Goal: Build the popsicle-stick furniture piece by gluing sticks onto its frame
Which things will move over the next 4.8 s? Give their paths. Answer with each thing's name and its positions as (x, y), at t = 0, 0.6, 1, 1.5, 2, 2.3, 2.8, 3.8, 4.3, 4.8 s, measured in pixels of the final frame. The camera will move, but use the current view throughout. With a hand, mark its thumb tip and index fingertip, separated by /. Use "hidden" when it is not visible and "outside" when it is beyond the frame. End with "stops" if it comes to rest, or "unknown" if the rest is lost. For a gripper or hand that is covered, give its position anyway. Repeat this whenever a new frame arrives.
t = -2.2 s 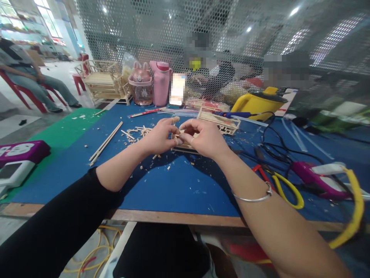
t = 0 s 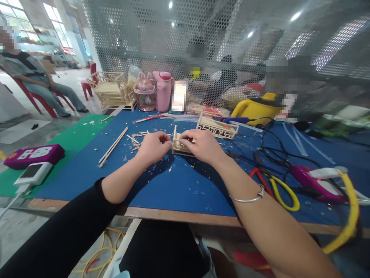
miniature wooden stick bench frame: (186, 146) (185, 146) (185, 146) (186, 147) (187, 146) (195, 146) (194, 145) (190, 144) stops
left hand: (169, 143)/(170, 144) (175, 147)/(172, 143) (177, 147)/(178, 137) (179, 145)/(178, 142) (178, 146)/(177, 142) (181, 146)/(179, 144) unknown
right hand: (182, 140)/(179, 141) (181, 140)/(179, 142) (181, 141)/(178, 142) (180, 141)/(179, 142) (181, 141)/(180, 142) (201, 152)/(199, 141) (205, 149)/(196, 145) (186, 142)/(183, 144) stops

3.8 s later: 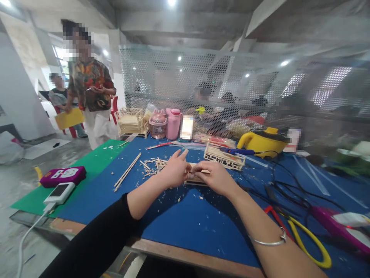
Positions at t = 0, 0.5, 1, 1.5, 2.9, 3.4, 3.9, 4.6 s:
blue hot glue gun: (238, 151) (238, 151) (238, 151) (238, 151) hidden (238, 153) (233, 162) (222, 182)
left hand: (190, 176)/(191, 174) (191, 176)/(190, 174) (167, 163)/(178, 158) (174, 167)/(185, 162) (187, 163)/(187, 162) (180, 168)/(189, 161) stops
right hand: (194, 173)/(191, 175) (195, 173)/(192, 175) (195, 173)/(191, 175) (195, 174)/(192, 175) (229, 159)/(226, 150) (240, 154)/(233, 149) unknown

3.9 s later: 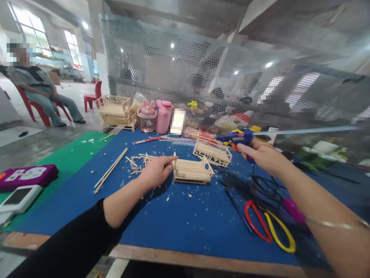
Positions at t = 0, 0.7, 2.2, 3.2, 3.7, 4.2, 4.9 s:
miniature wooden stick bench frame: (192, 171) (187, 172) (184, 174) (184, 173) (188, 173) (182, 178) (182, 178)
blue hot glue gun: (221, 158) (208, 183) (206, 181) (202, 187) (240, 152) (226, 150) (222, 152)
left hand: (169, 166)/(178, 158) (169, 165)/(177, 159) (170, 165)/(177, 158) (169, 166)/(177, 159) (170, 161)/(174, 152) (174, 157)/(176, 158) (185, 166)/(178, 173)

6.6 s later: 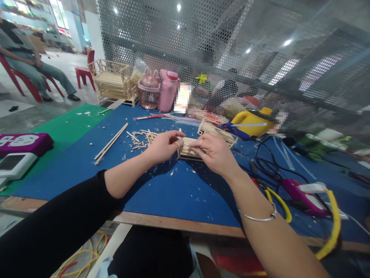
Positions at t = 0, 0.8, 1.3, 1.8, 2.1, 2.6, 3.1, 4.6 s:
miniature wooden stick bench frame: (193, 149) (191, 149) (191, 148) (191, 149) (197, 148) (202, 151) stops
left hand: (182, 141)/(185, 138) (183, 142)/(184, 139) (183, 142)/(185, 140) (182, 142)/(185, 140) (179, 135)/(181, 133) (192, 145)/(190, 143) (191, 146)/(189, 145) (180, 134)/(177, 140)
right hand: (192, 147)/(189, 147) (190, 147)/(189, 137) (191, 146)/(189, 132) (188, 145)/(188, 132) (207, 133)/(201, 132) (205, 136)/(201, 146) (204, 136)/(202, 148) (207, 144)/(197, 138)

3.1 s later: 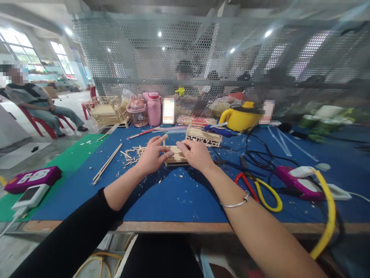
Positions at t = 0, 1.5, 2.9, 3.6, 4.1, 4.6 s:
miniature wooden stick bench frame: (177, 155) (175, 154) (183, 153) (186, 150) (179, 145) (174, 136)
left hand: (172, 153)/(172, 153) (159, 145)/(160, 150) (168, 159)/(166, 158) (172, 160)/(164, 161) (168, 154)/(159, 135) (161, 145)/(158, 131)
right hand: (177, 143)/(181, 153) (182, 149)/(172, 146) (196, 136)/(196, 147) (204, 129)/(198, 141) (199, 132)/(197, 144) (192, 147)/(187, 144)

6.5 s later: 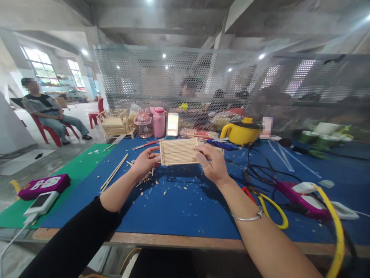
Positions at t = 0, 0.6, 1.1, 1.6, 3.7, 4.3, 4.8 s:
miniature wooden stick bench frame: (180, 151) (178, 148) (184, 161) (176, 154) (176, 159) (182, 163) (185, 165)
left hand: (164, 157)/(161, 150) (167, 157)/(165, 150) (166, 160)/(167, 159) (157, 154)/(161, 155) unknown
right hand: (197, 153)/(191, 151) (197, 159)/(192, 149) (207, 140)/(194, 147) (196, 153)/(196, 143) (203, 141)/(198, 153) (185, 182)/(194, 188) (193, 179)/(203, 184)

